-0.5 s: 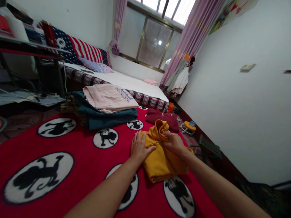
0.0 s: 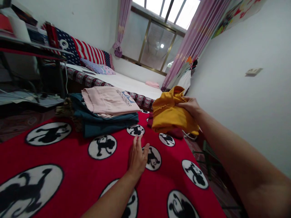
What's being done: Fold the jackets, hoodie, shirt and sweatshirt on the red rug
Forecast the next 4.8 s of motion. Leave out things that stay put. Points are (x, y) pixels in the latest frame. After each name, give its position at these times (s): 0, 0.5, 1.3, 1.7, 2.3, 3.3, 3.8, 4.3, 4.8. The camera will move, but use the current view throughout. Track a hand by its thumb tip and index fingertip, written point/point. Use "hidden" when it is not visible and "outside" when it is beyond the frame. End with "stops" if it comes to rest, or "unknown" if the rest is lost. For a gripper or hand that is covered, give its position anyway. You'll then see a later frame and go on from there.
mustard yellow hoodie: (173, 113) (170, 124) (170, 128) stops
pale pink printed sweatshirt: (110, 101) (110, 101) (110, 101) (110, 101) (113, 101) (103, 167) (111, 165) (111, 167) (106, 168)
left hand: (147, 143)/(142, 135) (150, 146)/(145, 138) (149, 147)/(147, 139) (147, 149)/(148, 140) (112, 109)/(101, 100) outside (115, 145)/(114, 134) (113, 144)/(113, 135) (103, 137)/(105, 135)
right hand: (175, 106)/(175, 100) (158, 130)/(160, 120) (149, 142)/(153, 135) (148, 158)/(152, 148) (148, 159)/(152, 149) (179, 156)/(168, 149) (159, 160)/(149, 157) (154, 160)/(144, 162) (84, 208)/(91, 179)

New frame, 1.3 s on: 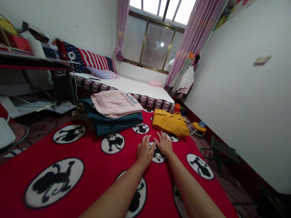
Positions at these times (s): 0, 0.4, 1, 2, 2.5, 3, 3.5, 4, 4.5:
pale pink printed sweatshirt: (116, 103) (116, 103) (118, 103) (116, 155) (121, 159) (121, 160) (117, 159) (116, 154) (159, 166)
left hand: (154, 142)/(151, 136) (152, 145)/(152, 136) (119, 111)/(108, 103) outside (123, 141)/(122, 132) (121, 140)/(121, 133) (113, 134)/(114, 133) (75, 112)/(80, 109) (129, 142)/(131, 132)
right hand: (154, 139)/(157, 132) (154, 153)/(157, 144) (154, 154)/(157, 145) (182, 149)/(172, 144) (163, 152)/(154, 152) (159, 153)/(150, 156) (104, 186)/(107, 166) (117, 138)/(117, 141) (191, 145)/(191, 139)

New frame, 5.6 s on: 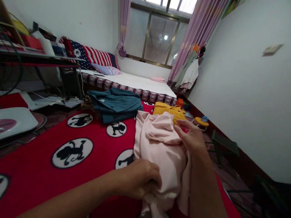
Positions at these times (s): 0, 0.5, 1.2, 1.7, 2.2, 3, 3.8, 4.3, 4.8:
pale pink printed sweatshirt: (161, 151) (155, 152) (149, 143) (150, 144) (151, 145) (142, 143) (145, 147) (141, 170) (136, 168)
left hand: (155, 187)/(160, 191) (131, 124)/(127, 126) (142, 144)/(152, 136) (144, 158)/(155, 148) (128, 129)/(128, 130) (120, 129)/(119, 118) (120, 137)/(122, 131) unknown
right hand: (174, 126)/(175, 121) (184, 125)/(184, 126) (164, 144)/(164, 143) (161, 144)/(160, 136) (182, 132)/(183, 132) (150, 153)/(150, 134) (171, 166)/(166, 166) (178, 177)/(171, 168) (166, 159)/(163, 157)

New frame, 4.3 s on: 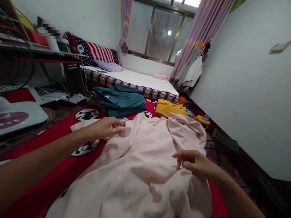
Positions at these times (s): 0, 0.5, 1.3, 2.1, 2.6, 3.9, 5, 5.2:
pale pink printed sweatshirt: (145, 160) (141, 159) (147, 155) (144, 153) (151, 137) hidden (138, 153) (139, 153)
right hand: (180, 167)/(173, 160) (168, 152)/(165, 150) (169, 132)/(168, 128) (172, 130)/(172, 129) (184, 117)/(191, 109) unknown

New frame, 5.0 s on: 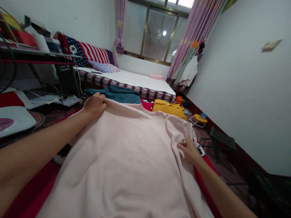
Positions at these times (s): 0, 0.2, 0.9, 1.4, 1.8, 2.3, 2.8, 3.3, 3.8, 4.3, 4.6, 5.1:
pale pink printed sweatshirt: (134, 157) (135, 158) (141, 153) (141, 149) (140, 149) (136, 144) (136, 145) (136, 145) (136, 145) (136, 145) (136, 144) (141, 146)
left hand: (106, 103)/(106, 102) (121, 112)/(124, 106) (144, 133)/(144, 126) (125, 109)/(126, 103) (128, 111)/(128, 111) (129, 112)/(130, 116) (131, 113)/(136, 117) (132, 114)/(135, 118) (133, 113)/(136, 116) (135, 114)/(136, 115) (133, 111)/(133, 113) (132, 106)/(131, 107)
right hand: (177, 142)/(180, 133) (167, 135)/(168, 127) (162, 134)/(162, 129) (163, 133)/(162, 130) (161, 132)/(160, 132) (142, 118)/(142, 116) (137, 118)/(138, 115) (140, 117)/(139, 118) (137, 117)/(135, 117) (137, 118)/(135, 120) (148, 113)/(147, 115) (206, 125)/(208, 116)

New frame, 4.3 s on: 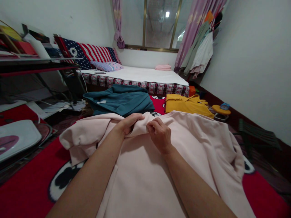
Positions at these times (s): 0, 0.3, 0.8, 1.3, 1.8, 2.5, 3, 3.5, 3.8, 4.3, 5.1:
pale pink printed sweatshirt: (152, 162) (152, 161) (160, 162) (155, 161) (157, 163) (157, 162) (158, 161) (159, 160) (155, 161) (156, 167) (156, 184)
left hand: (146, 119)/(148, 119) (143, 115)/(143, 117) (140, 109)/(140, 109) (139, 107)/(143, 103) (150, 127)/(151, 120) (149, 126)/(151, 120) (142, 116)/(138, 102) (149, 120)/(148, 103) (156, 129)/(159, 121) (155, 132)/(153, 122) unknown
right hand: (150, 124)/(148, 127) (164, 117)/(163, 119) (252, 125)/(254, 111) (164, 132)/(161, 128) (166, 131)/(165, 130) (176, 125)/(175, 127) (184, 120)/(194, 108) (192, 118)/(197, 111) (166, 141)/(166, 129) (164, 144)/(165, 132) (167, 142)/(167, 134)

